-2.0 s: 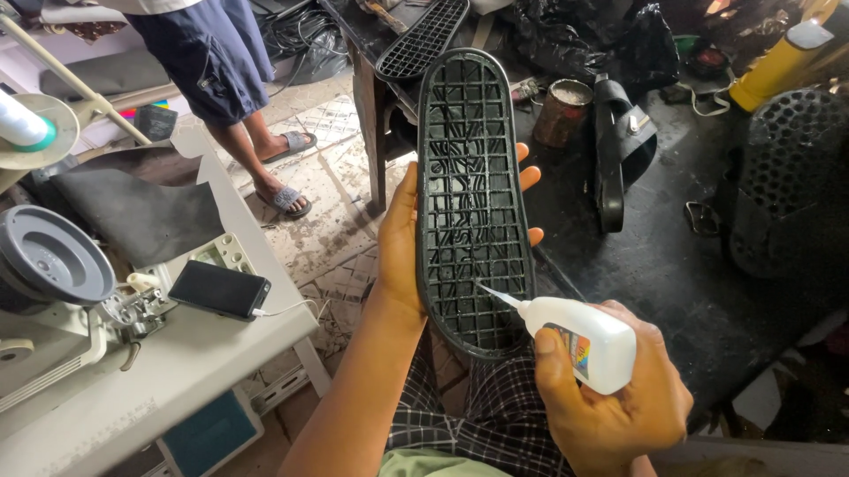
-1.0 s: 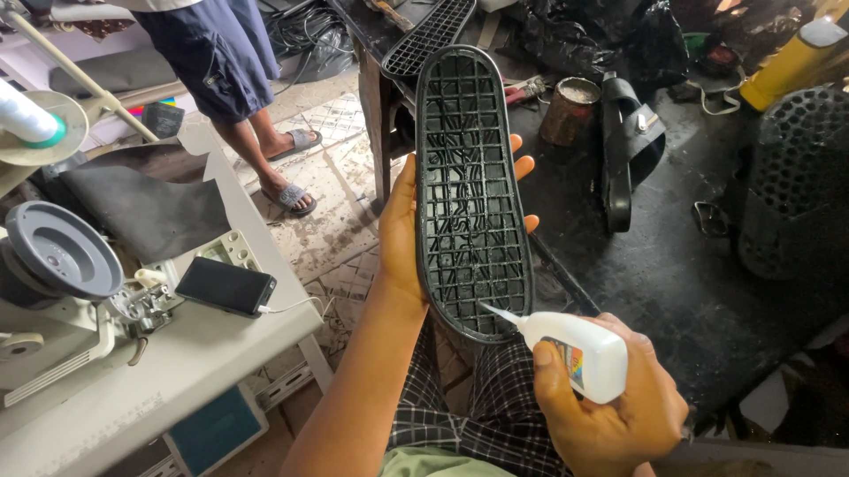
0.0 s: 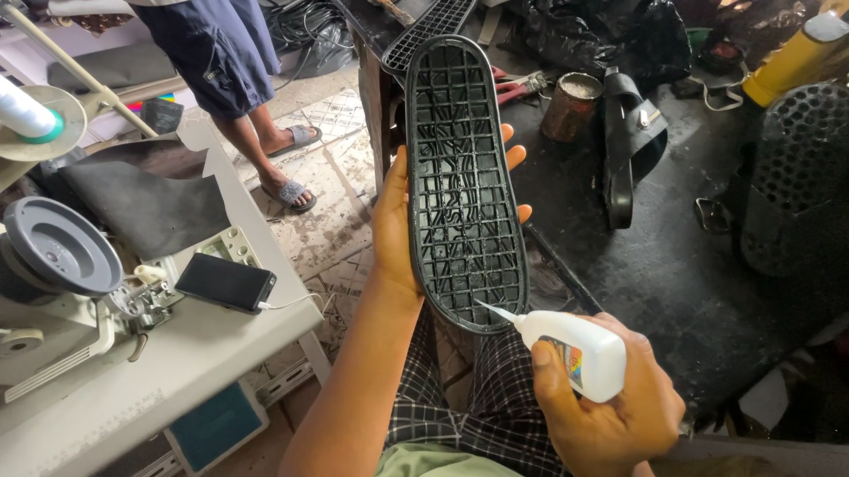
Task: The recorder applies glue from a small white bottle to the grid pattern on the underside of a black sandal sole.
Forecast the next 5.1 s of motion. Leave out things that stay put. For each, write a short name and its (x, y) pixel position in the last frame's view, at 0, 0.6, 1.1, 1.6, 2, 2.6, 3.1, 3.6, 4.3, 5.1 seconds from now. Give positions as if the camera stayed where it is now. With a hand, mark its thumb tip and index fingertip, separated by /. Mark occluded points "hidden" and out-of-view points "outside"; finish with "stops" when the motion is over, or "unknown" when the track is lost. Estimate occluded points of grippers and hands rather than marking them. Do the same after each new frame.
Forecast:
black grid-patterned sandal sole: (463, 187) (459, 183) (460, 180) (460, 181) (458, 181) (456, 181) (492, 247) (501, 255) (500, 253) (495, 246)
small white glue bottle: (574, 350) (576, 359) (576, 355) (571, 352) (570, 352) (617, 336) (717, 204) (687, 166) (676, 168) (662, 189)
left hand: (405, 147)/(472, 120) (402, 145)/(469, 123) (403, 141)/(468, 117) (401, 141)/(469, 120) (399, 141)/(467, 119) (400, 144)/(467, 121) (440, 192)/(525, 175) (450, 207)/(534, 188) (448, 203)/(535, 186) (442, 196)/(528, 177)
right hand: (543, 337)/(577, 319) (545, 348)/(582, 327) (543, 345)/(579, 320) (538, 341)/(572, 319) (538, 342)/(572, 321) (598, 324)/(610, 313) (685, 190)/(707, 190) (648, 151)/(682, 153) (635, 162)/(670, 163) (625, 179)/(657, 184)

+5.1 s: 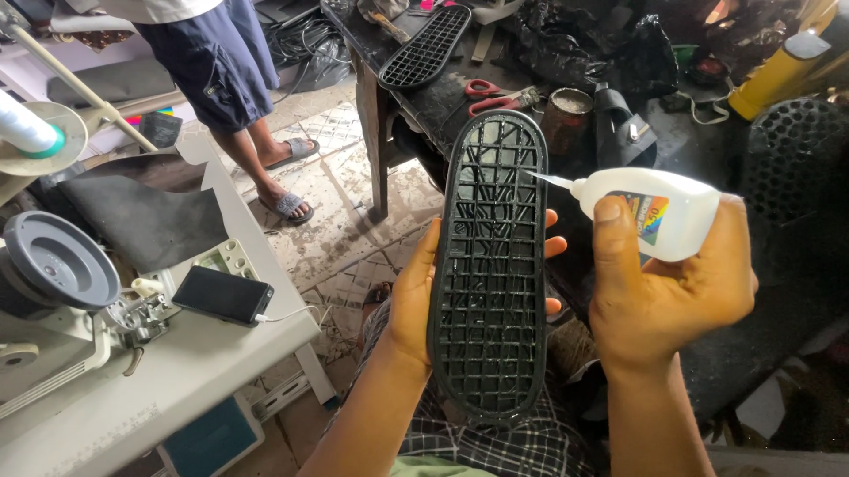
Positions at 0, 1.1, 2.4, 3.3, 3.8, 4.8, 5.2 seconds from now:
black grid-patterned sandal sole: (490, 262) (487, 253) (483, 245) (478, 235) (477, 230) (470, 222) (467, 218)
small white glue bottle: (649, 209) (633, 247) (614, 277) (607, 294) (605, 297) (593, 318) (590, 319)
left hand: (437, 214)/(521, 195) (431, 207)/(518, 192) (429, 202)/(512, 182) (423, 193)/(502, 171) (422, 187)/(497, 161) (413, 179)/(486, 154) (411, 178)/(481, 152)
right hand: (613, 199)/(644, 204) (593, 232)/(634, 235) (579, 258)/(620, 254) (574, 275)/(612, 275) (572, 279)/(611, 278) (561, 305)/(604, 293) (561, 303)/(597, 294)

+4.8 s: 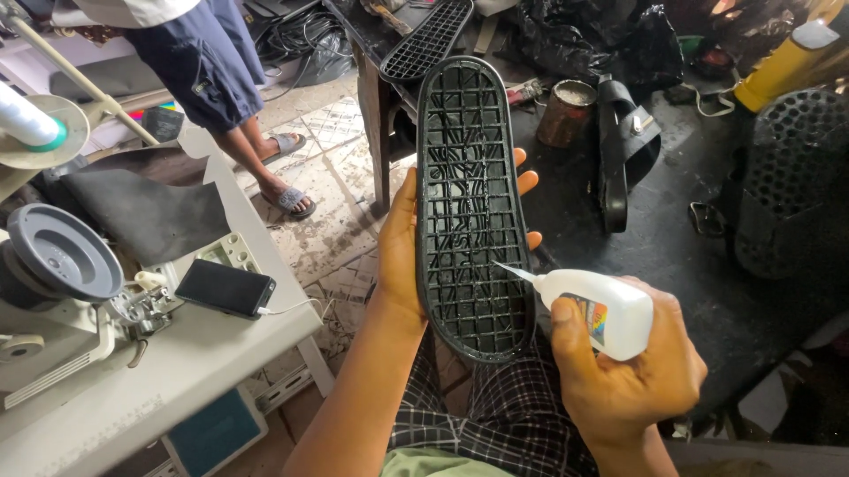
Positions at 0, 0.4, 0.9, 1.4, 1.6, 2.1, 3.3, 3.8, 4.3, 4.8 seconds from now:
black grid-patterned sandal sole: (472, 211) (470, 207) (466, 204) (461, 198) (459, 196) (451, 193) (444, 189) (464, 217) (481, 238) (481, 238)
small white glue bottle: (597, 309) (594, 310) (591, 312) (589, 325) (595, 337) (590, 344) (588, 352) (688, 226) (665, 154) (639, 151)
left hand: (414, 167)/(489, 141) (412, 166)/(484, 139) (410, 165)/(480, 138) (403, 159)/(472, 137) (400, 158)/(469, 129) (393, 157)/(460, 125) (386, 152)/(456, 121) (410, 174)/(482, 152) (429, 194)/(509, 175) (430, 192)/(511, 174)
right hand: (565, 295)/(608, 283) (564, 293)/(602, 284) (557, 297)/(599, 286) (556, 309)/(597, 296) (561, 320)/(598, 307) (556, 328)/(595, 311) (560, 339)/(594, 316) (661, 217)/(685, 214) (631, 142)/(669, 137) (598, 136)/(638, 139)

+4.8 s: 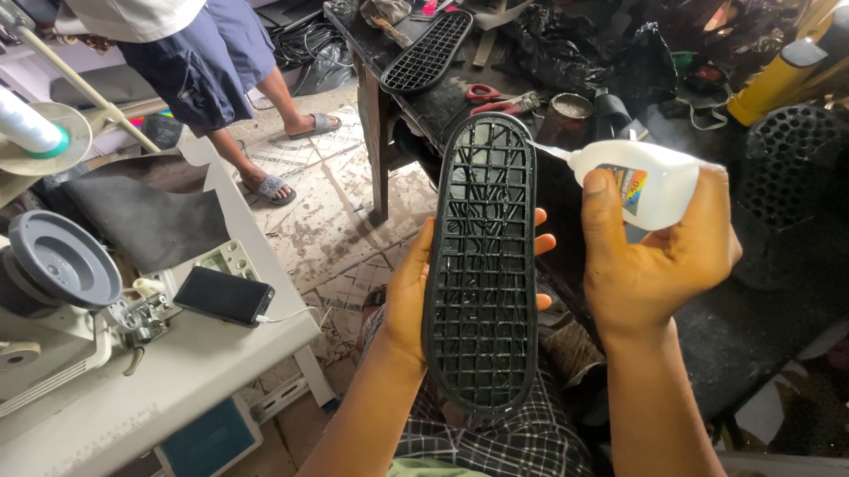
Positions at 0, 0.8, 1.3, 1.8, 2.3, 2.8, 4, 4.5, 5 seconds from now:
black grid-patterned sandal sole: (483, 260) (470, 247) (462, 235) (460, 229) (453, 223) (453, 213) (445, 208) stops
small white glue bottle: (637, 182) (652, 249) (615, 310) (610, 315) (605, 331) (608, 343) (599, 369) (598, 361) (588, 358)
left hand: (433, 214)/(512, 197) (416, 201)/(491, 175) (404, 192)/(477, 165) (400, 186)/(474, 156) (393, 179)/(464, 148) (391, 172)/(460, 148) (384, 168)/(453, 137) stops
right hand: (597, 166)/(635, 169) (621, 234)/(643, 239) (581, 290)/(620, 283) (576, 297)/(620, 286) (574, 312)/(612, 301) (573, 324)/(609, 315) (566, 352)/(607, 330) (564, 347)/(605, 327) (557, 348)/(595, 327)

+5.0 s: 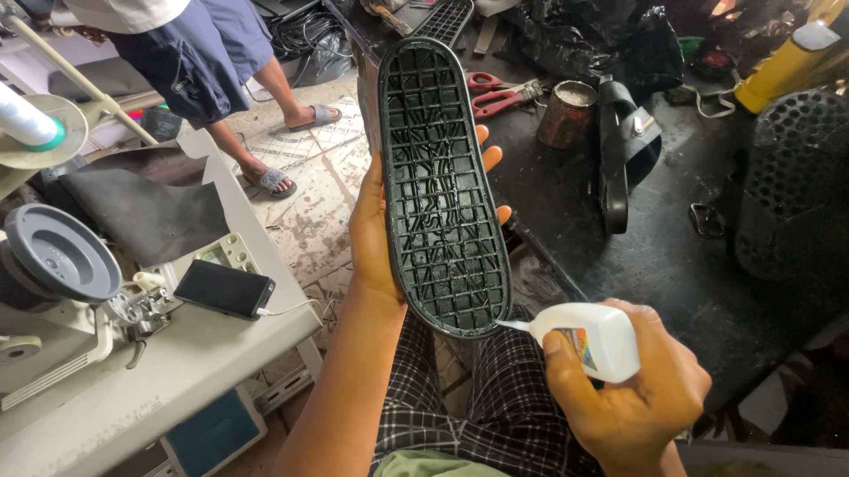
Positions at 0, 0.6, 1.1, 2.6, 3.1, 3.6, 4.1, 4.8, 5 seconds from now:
black grid-patterned sandal sole: (440, 189) (442, 188) (466, 193) (514, 135) stops
black grid-patterned sandal sole: (443, 25) (443, 25) (443, 25) (443, 25) (441, 11) (468, 29) (562, 255) (548, 322) (548, 326)
small white glue bottle: (588, 338) (594, 333) (732, 229) (713, 151) (703, 150) (727, 150) (755, 199) (737, 205) (754, 259)
left hand: (379, 151)/(448, 119) (380, 152)/(449, 117) (414, 160)/(456, 153) (365, 73)/(389, 78) (392, 35)/(400, 46) (387, 128)/(402, 120) (423, 291)/(446, 279) (508, 288)/(590, 307) (499, 284)/(593, 292)
right hand: (556, 328)/(595, 306) (564, 322)/(598, 306) (744, 239)/(718, 212) (699, 149)/(714, 141) (689, 148)/(701, 139) (710, 148)/(732, 142) (775, 199)/(768, 183) (736, 199)/(744, 184) (754, 256)/(766, 233)

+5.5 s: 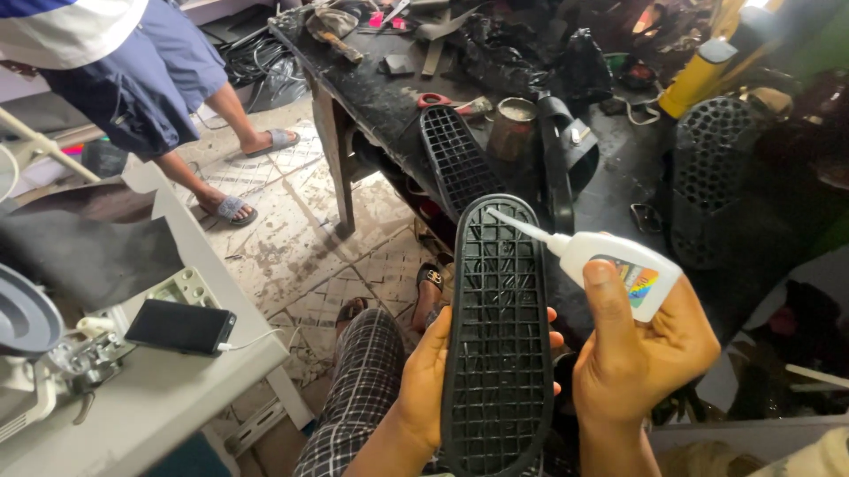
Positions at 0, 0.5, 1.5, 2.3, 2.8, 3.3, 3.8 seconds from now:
black grid-patterned sandal sole: (499, 338) (495, 335) (492, 333) (486, 326) (487, 328) (481, 317) (484, 312)
small white glue bottle: (620, 272) (581, 257) (553, 265) (541, 277) (537, 272) (532, 289) (531, 284)
left hand: (452, 302)/(531, 298) (449, 297)/(526, 293) (446, 305)/(493, 303) (439, 297)/(485, 297) (440, 299)/(484, 297) (436, 288)/(479, 287) (437, 285)/(482, 285)
right hand: (601, 267)/(605, 258) (551, 242)/(567, 244) (518, 250)/(548, 239) (509, 265)/(536, 257) (502, 259)/(529, 250) (496, 278)/(523, 261) (498, 272)/(526, 250)

